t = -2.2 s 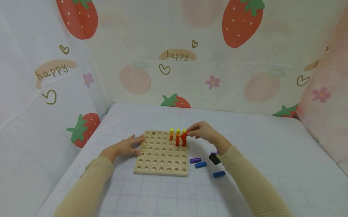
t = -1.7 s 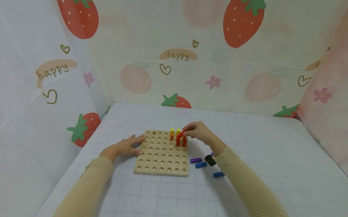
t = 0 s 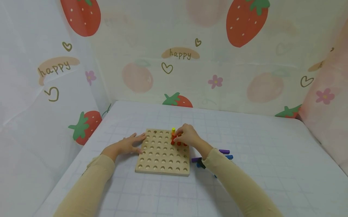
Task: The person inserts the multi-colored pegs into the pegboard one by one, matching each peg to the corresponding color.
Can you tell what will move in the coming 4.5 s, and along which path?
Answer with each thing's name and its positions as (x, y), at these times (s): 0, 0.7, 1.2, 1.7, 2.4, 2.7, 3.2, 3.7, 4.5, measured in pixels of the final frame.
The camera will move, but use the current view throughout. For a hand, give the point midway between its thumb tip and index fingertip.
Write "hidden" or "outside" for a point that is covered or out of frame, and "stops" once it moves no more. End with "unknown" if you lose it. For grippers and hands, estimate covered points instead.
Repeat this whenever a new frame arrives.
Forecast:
blue peg: (229, 157) (229, 157) (229, 157) (229, 157) (227, 158) (227, 157) (224, 149) (214, 141) (199, 140)
right hand: (172, 136) (181, 130) (203, 134) (218, 147) (223, 153) (223, 154) (221, 146) (211, 138) (197, 134)

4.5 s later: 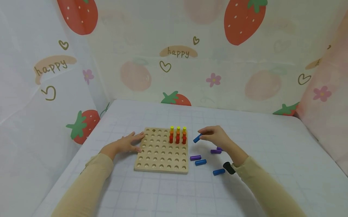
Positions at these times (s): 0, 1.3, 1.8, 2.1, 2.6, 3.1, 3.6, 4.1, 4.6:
blue peg: (198, 139) (185, 145) stops
right hand: (196, 133) (182, 141) (182, 141) (181, 142) (197, 134) (212, 143) (215, 162) (215, 165) (215, 161)

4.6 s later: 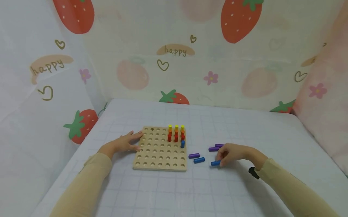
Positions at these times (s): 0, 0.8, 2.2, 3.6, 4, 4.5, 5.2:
blue peg: (216, 163) (194, 140) (179, 140) (176, 143) stops
right hand: (213, 159) (193, 138) (178, 135) (175, 138) (176, 137) (190, 139) (198, 155)

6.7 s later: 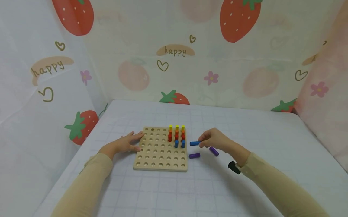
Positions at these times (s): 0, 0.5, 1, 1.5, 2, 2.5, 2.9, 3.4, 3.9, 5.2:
blue peg: (195, 143) (188, 138) (183, 135) (178, 135) (173, 139) (171, 144) stops
right hand: (195, 141) (188, 135) (184, 129) (179, 129) (173, 134) (170, 138) (168, 139) (172, 137) (194, 131) (216, 141)

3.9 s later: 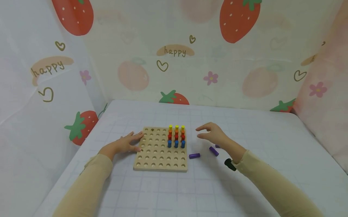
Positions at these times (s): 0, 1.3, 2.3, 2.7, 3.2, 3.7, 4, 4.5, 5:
purple peg: (218, 146) (218, 146) (221, 145) (220, 141) (215, 137) (210, 138) (206, 139) (199, 143) (193, 146)
right hand: (193, 131) (215, 141) (219, 145) (217, 140) (213, 137) (208, 135) (205, 135) (198, 137) (192, 141)

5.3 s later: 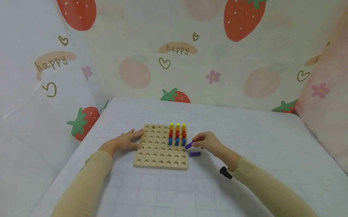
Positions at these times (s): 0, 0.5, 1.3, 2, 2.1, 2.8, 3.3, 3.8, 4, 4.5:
purple peg: (215, 150) (215, 150) (215, 150) (215, 150) (215, 150) (215, 149) (215, 148) (213, 148) (211, 144) (204, 139)
right hand: (189, 140) (185, 143) (187, 142) (206, 141) (208, 141) (210, 148) (211, 148) (210, 147) (207, 144) (202, 138)

